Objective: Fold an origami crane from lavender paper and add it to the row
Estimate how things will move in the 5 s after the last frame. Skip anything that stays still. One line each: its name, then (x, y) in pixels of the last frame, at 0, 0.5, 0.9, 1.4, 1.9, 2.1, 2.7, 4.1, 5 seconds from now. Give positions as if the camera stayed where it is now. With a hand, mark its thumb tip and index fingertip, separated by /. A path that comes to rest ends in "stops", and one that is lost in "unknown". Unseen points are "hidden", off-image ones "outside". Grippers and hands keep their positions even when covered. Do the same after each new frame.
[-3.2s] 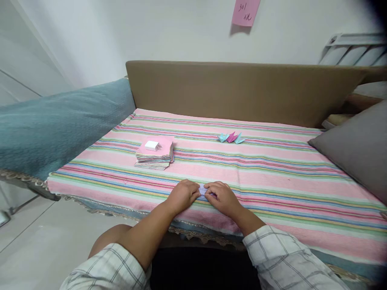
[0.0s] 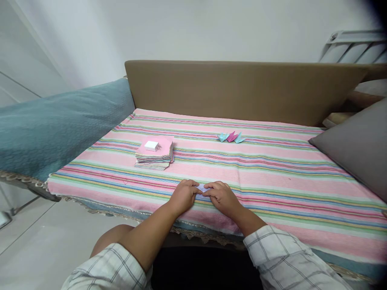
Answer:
left hand: (195, 192)/(203, 194) (195, 193)/(203, 195) (195, 193)/(203, 194) (195, 193)/(203, 195) (193, 195)/(202, 195) (190, 194)/(198, 195) (195, 200)/(203, 196) (202, 205)/(204, 192) (199, 190)/(203, 189)
right hand: (211, 195)/(201, 195) (213, 195)/(204, 198) (214, 194)/(210, 199) (214, 196)/(204, 196) (211, 195)/(204, 198) (212, 195)/(204, 197) (211, 195)/(205, 197) (209, 196)/(205, 195) (205, 192)/(205, 190)

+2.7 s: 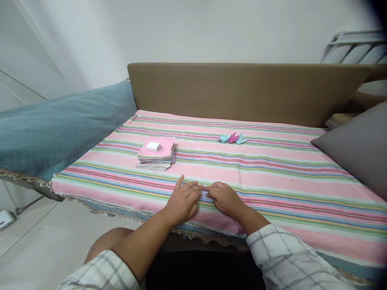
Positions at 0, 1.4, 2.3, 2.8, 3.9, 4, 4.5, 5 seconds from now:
left hand: (196, 200)/(204, 196) (203, 205)/(206, 193) (200, 191)/(204, 190) (203, 194)/(205, 188) (197, 184)/(196, 182) (192, 179)/(193, 175) (197, 193)/(201, 187) (193, 193)/(198, 187)
right hand: (212, 196)/(206, 198) (210, 197)/(206, 196) (206, 193)/(206, 191) (207, 189)/(206, 189) (210, 191)/(212, 192) stops

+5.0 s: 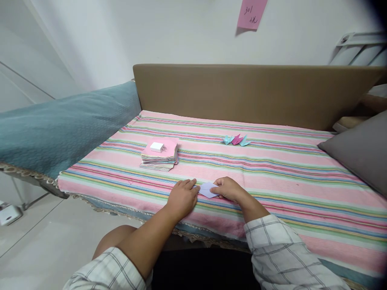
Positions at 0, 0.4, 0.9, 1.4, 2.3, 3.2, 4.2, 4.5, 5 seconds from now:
left hand: (196, 194)/(201, 188) (200, 197)/(208, 190) (203, 201)/(209, 196) (203, 201)/(209, 194) (203, 201)/(210, 194) (202, 202)/(209, 194) (208, 197)/(208, 195) stops
right hand: (211, 191)/(215, 193) (212, 191)/(217, 193) (211, 190)/(216, 193) (210, 190)/(214, 191) (216, 195)/(207, 190) (216, 197)/(207, 193) (215, 196)/(213, 197) stops

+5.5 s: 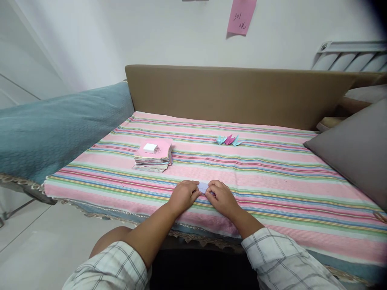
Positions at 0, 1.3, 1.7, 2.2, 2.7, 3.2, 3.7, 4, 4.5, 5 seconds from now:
right hand: (207, 193)/(207, 195) (213, 193)/(208, 193) (217, 195)/(209, 196) (216, 197)/(206, 194) (216, 198)/(207, 195) (215, 198)/(204, 195) (218, 198)/(210, 198) (213, 199)/(204, 195) (209, 199)/(201, 193) (209, 198)/(200, 193)

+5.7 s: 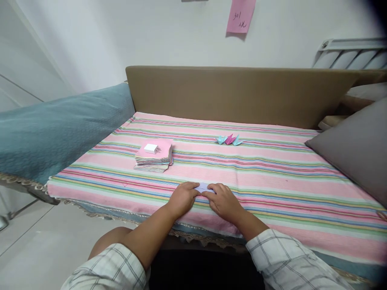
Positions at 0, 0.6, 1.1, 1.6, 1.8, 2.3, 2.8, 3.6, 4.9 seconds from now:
left hand: (196, 194)/(201, 195) (198, 196)/(204, 192) (200, 197)/(205, 192) (198, 197)/(205, 192) (199, 197)/(204, 190) (203, 198)/(204, 190) (201, 194)/(205, 192) (204, 201)/(204, 199) (203, 195)/(201, 199)
right hand: (211, 199)/(202, 194) (215, 198)/(208, 197) (217, 197)/(210, 197) (217, 199)/(210, 197) (213, 199)/(207, 196) (214, 191)/(207, 190) (212, 192)/(208, 190) (208, 201)/(207, 198) (210, 194)/(212, 198)

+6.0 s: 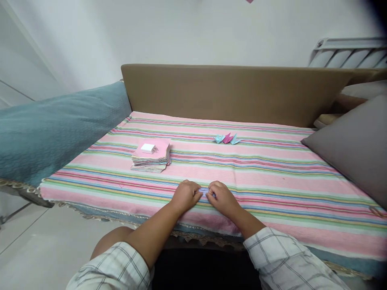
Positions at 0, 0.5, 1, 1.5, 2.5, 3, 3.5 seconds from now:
left hand: (202, 194)/(198, 197) (201, 194)/(199, 197) (202, 193)/(207, 194) (201, 194)/(207, 196) (200, 193)/(206, 196) (200, 193)/(206, 196) (196, 193)/(200, 194)
right hand: (209, 194)/(211, 197) (213, 196)/(211, 199) (213, 196)/(212, 199) (216, 197)/(207, 198) (220, 200)/(211, 201) (207, 195)/(202, 188) (206, 195)/(201, 192)

